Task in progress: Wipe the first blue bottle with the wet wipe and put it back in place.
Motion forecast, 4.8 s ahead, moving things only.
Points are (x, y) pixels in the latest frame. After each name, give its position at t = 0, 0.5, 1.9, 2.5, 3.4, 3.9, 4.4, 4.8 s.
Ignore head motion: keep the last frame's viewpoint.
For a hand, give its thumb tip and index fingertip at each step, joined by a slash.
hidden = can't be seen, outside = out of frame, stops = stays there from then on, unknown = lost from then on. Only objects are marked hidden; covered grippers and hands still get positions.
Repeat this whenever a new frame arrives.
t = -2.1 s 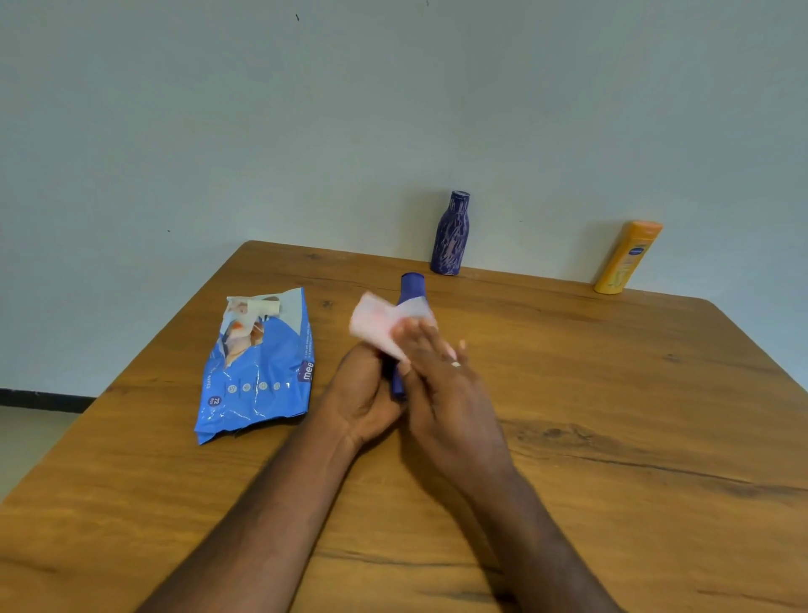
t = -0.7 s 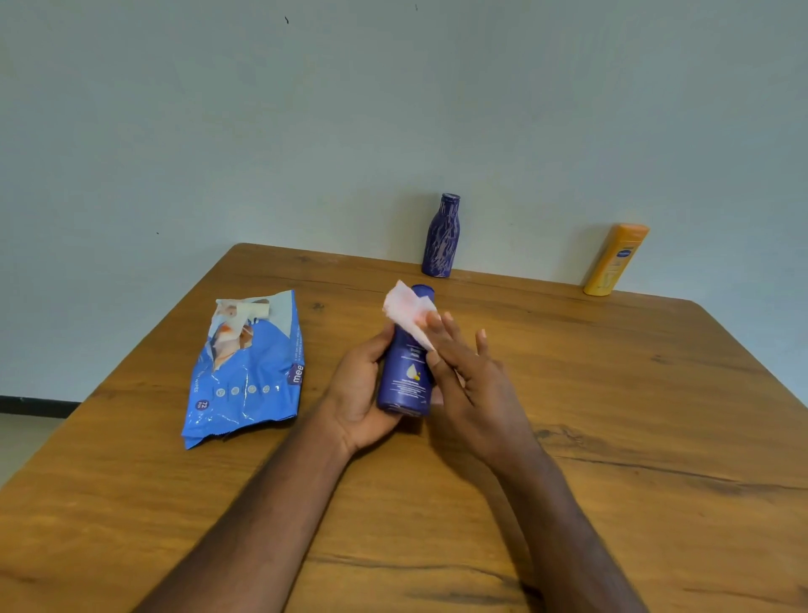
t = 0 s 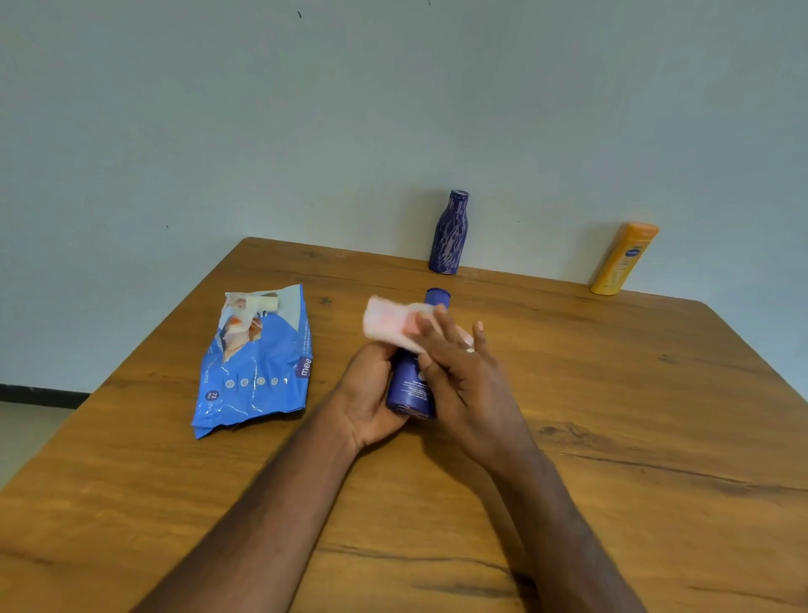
blue Nivea lotion bottle: (418, 358) (419, 356) (400, 341) (421, 356) (425, 357) (394, 328) (397, 329) (422, 355)
pinkish white wet wipe: (401, 324) (431, 307) (492, 346) (447, 309) (428, 296) (396, 352) (380, 361) (403, 318)
left hand: (418, 334)/(450, 335) (410, 326)/(439, 333) (409, 309)/(419, 324) (413, 343)/(433, 334) (422, 332)/(438, 323) (382, 309)/(399, 316) (385, 316)/(409, 324) (420, 334)/(442, 327)
right hand: (426, 359)/(414, 316) (454, 347)/(445, 309) (523, 328)/(497, 346) (458, 345)/(451, 315) (438, 347)/(439, 301) (439, 374)/(413, 353) (419, 391)/(396, 357) (425, 365)/(416, 320)

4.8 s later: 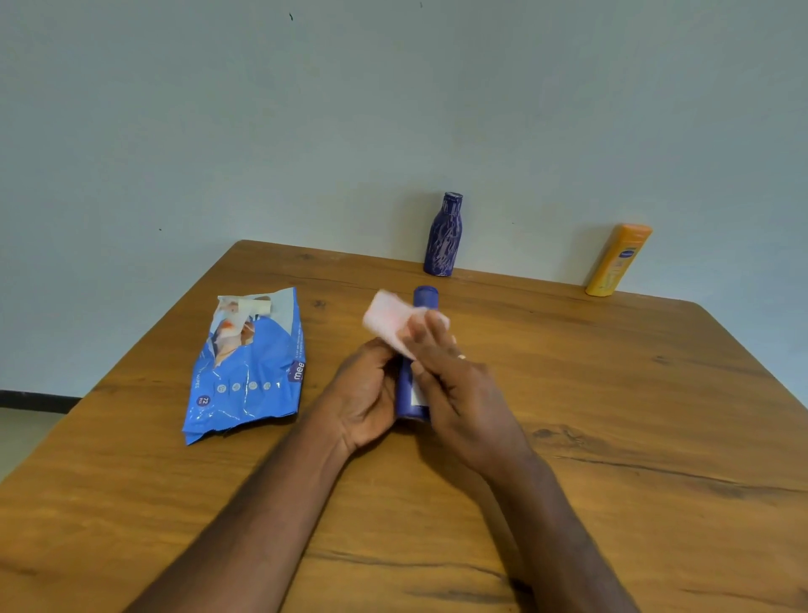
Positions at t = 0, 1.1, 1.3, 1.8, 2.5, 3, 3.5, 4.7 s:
blue Nivea lotion bottle: (415, 358) (402, 342) (411, 349) (402, 353) (415, 360) (382, 334) (382, 340) (400, 349)
pinkish white wet wipe: (396, 321) (480, 357) (478, 354) (403, 339) (424, 307) (403, 374) (388, 365) (385, 343)
left hand: (413, 337)/(435, 330) (384, 319)/(412, 319) (398, 320)/(433, 328) (404, 331)/(432, 337) (412, 329)/(438, 333) (375, 311)/(392, 312) (363, 320)/(395, 309) (392, 327)/(425, 324)
right hand: (418, 368)/(409, 323) (505, 343)/(498, 339) (488, 348)/(485, 327) (432, 398)/(389, 335) (441, 373)/(429, 301) (437, 397)/(398, 349) (441, 413)/(390, 356) (437, 395)/(393, 333)

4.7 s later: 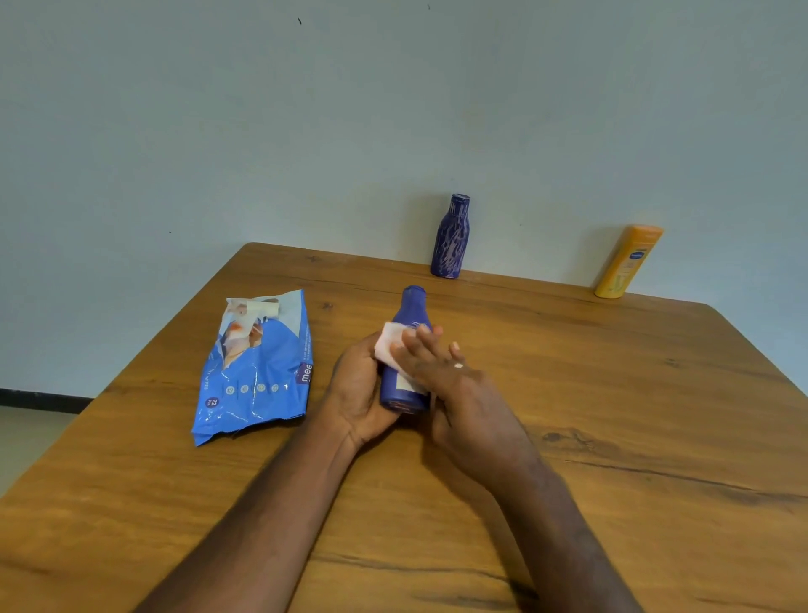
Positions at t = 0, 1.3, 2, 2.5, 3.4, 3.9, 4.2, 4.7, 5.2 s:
blue Nivea lotion bottle: (408, 351) (395, 358) (384, 355) (427, 334) (413, 331) (417, 335) (419, 348) (423, 349) (425, 345)
pinkish white wet wipe: (393, 345) (440, 413) (434, 399) (483, 370) (463, 357) (491, 359) (446, 308) (452, 311) (472, 364)
left hand: (399, 329)/(433, 326) (404, 323)/(395, 325) (383, 323)/(378, 328) (427, 321)/(382, 323) (447, 359)/(420, 295) (446, 365)/(418, 296) (454, 374)/(426, 306) (461, 374)/(430, 306) (463, 369)/(430, 295)
right hand: (445, 398)/(401, 335) (446, 383)/(416, 344) (443, 385)/(421, 342) (454, 358)/(485, 314) (473, 350)/(469, 312) (513, 330)/(496, 320) (454, 348)/(460, 302) (467, 343)/(469, 302) (486, 341)/(471, 306)

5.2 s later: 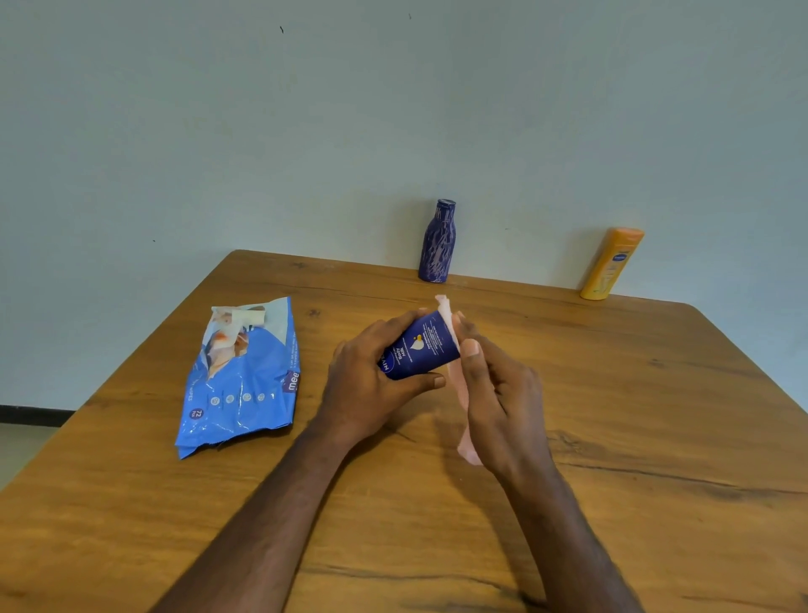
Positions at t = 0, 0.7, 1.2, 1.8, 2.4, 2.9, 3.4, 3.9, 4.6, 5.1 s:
blue Nivea lotion bottle: (412, 350) (418, 353) (417, 350) (398, 334) (411, 349) (409, 372) (425, 369) (412, 371) (444, 337) (385, 334)
pinkish white wet wipe: (457, 369) (456, 378) (459, 372) (452, 379) (484, 366) (425, 342) (459, 335) (432, 338) (484, 382) (456, 391)
left hand: (448, 374)/(416, 300) (455, 379)/(424, 303) (454, 375)/(423, 302) (432, 359)/(401, 294) (441, 378)/(417, 303) (435, 381)/(418, 331) (452, 390)/(426, 322) (440, 381)/(418, 332) (430, 353)/(361, 280) (364, 307)/(372, 295)
right hand: (470, 346)/(456, 311) (474, 344)/(458, 305) (472, 345)/(461, 305) (468, 349)/(452, 328) (505, 331)/(483, 320) (435, 372)/(422, 341) (465, 351)/(469, 316) (436, 364)/(424, 331) (489, 341)/(488, 325) (460, 359)/(446, 350)

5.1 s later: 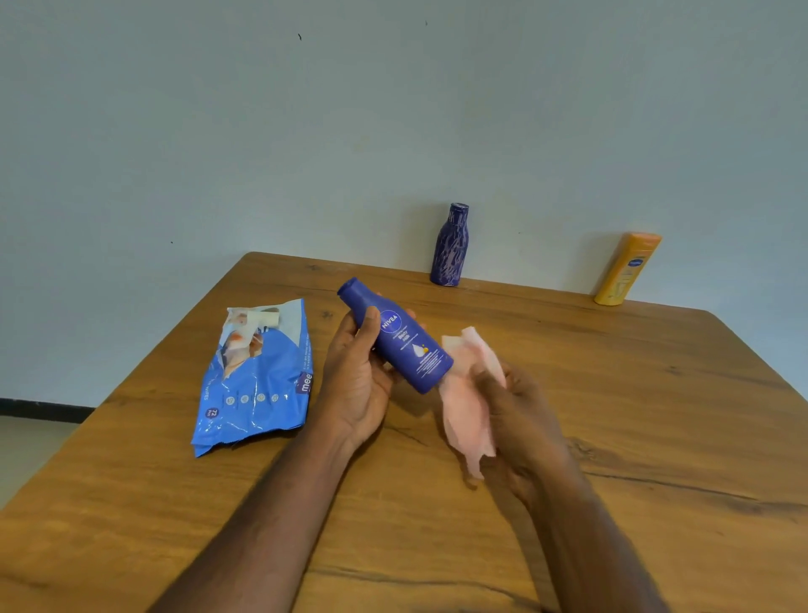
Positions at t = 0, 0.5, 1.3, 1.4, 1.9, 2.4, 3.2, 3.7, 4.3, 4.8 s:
blue Nivea lotion bottle: (398, 337) (379, 341) (428, 382) (424, 387) (388, 350) (393, 352) (414, 372) (432, 375) (446, 370) (435, 371)
pinkish white wet wipe: (468, 396) (378, 377) (491, 330) (421, 331) (380, 366) (365, 382) (411, 331) (452, 330) (463, 330) (443, 339)
left hand: (378, 310)/(385, 298) (361, 317)/(396, 332) (415, 335)/(455, 358) (430, 345)/(460, 355) (372, 318)/(410, 322) (380, 321)/(413, 323) (406, 335)/(441, 332) (435, 332)/(459, 327) (468, 393)/(454, 326) (460, 387)/(440, 338)
right hand: (473, 364)/(459, 354) (391, 405)/(374, 361) (492, 348)/(484, 328) (440, 363)/(436, 326) (409, 396)/(390, 360) (402, 405)/(379, 371) (429, 374)/(424, 326) (454, 351)/(443, 317) (487, 343)/(471, 317) (463, 352)/(447, 335)

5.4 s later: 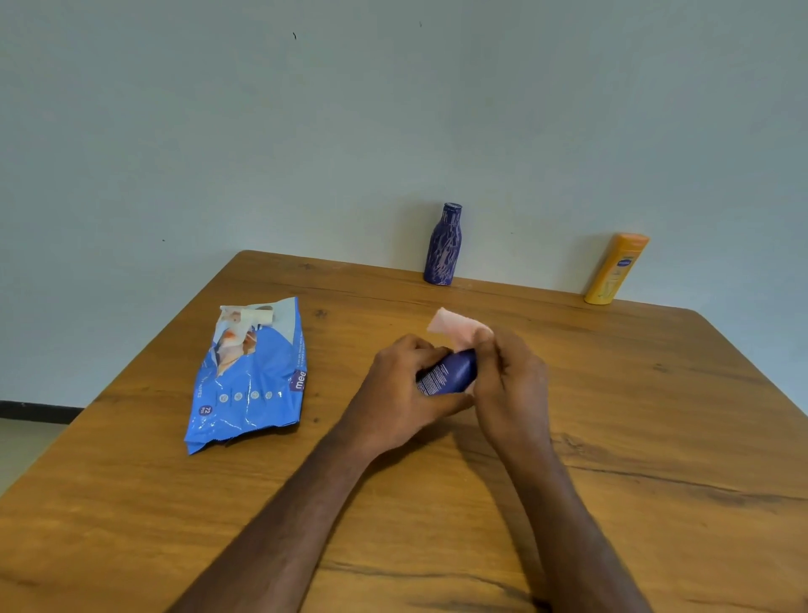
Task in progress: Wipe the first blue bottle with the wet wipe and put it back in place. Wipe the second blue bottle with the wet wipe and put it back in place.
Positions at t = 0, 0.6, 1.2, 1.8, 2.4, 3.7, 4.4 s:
blue Nivea lotion bottle: (444, 374) (411, 355) (361, 266) (320, 234) (319, 230) (316, 221) (316, 221)
pinkish white wet wipe: (458, 327) (511, 339) (419, 306) (384, 286) (378, 291) (428, 289) (490, 305)
left hand: (476, 396)/(458, 348) (412, 331)/(412, 311) (368, 288)/(351, 255) (320, 249)/(309, 217) (314, 244)/(307, 215) (378, 225)/(365, 217) (460, 265)/(439, 248)
right hand: (481, 333)/(460, 338) (535, 334)/(512, 337) (448, 285)/(430, 290) (391, 276)/(403, 260) (389, 280)/(399, 265) (443, 275)/(447, 268) (506, 287)/(510, 283)

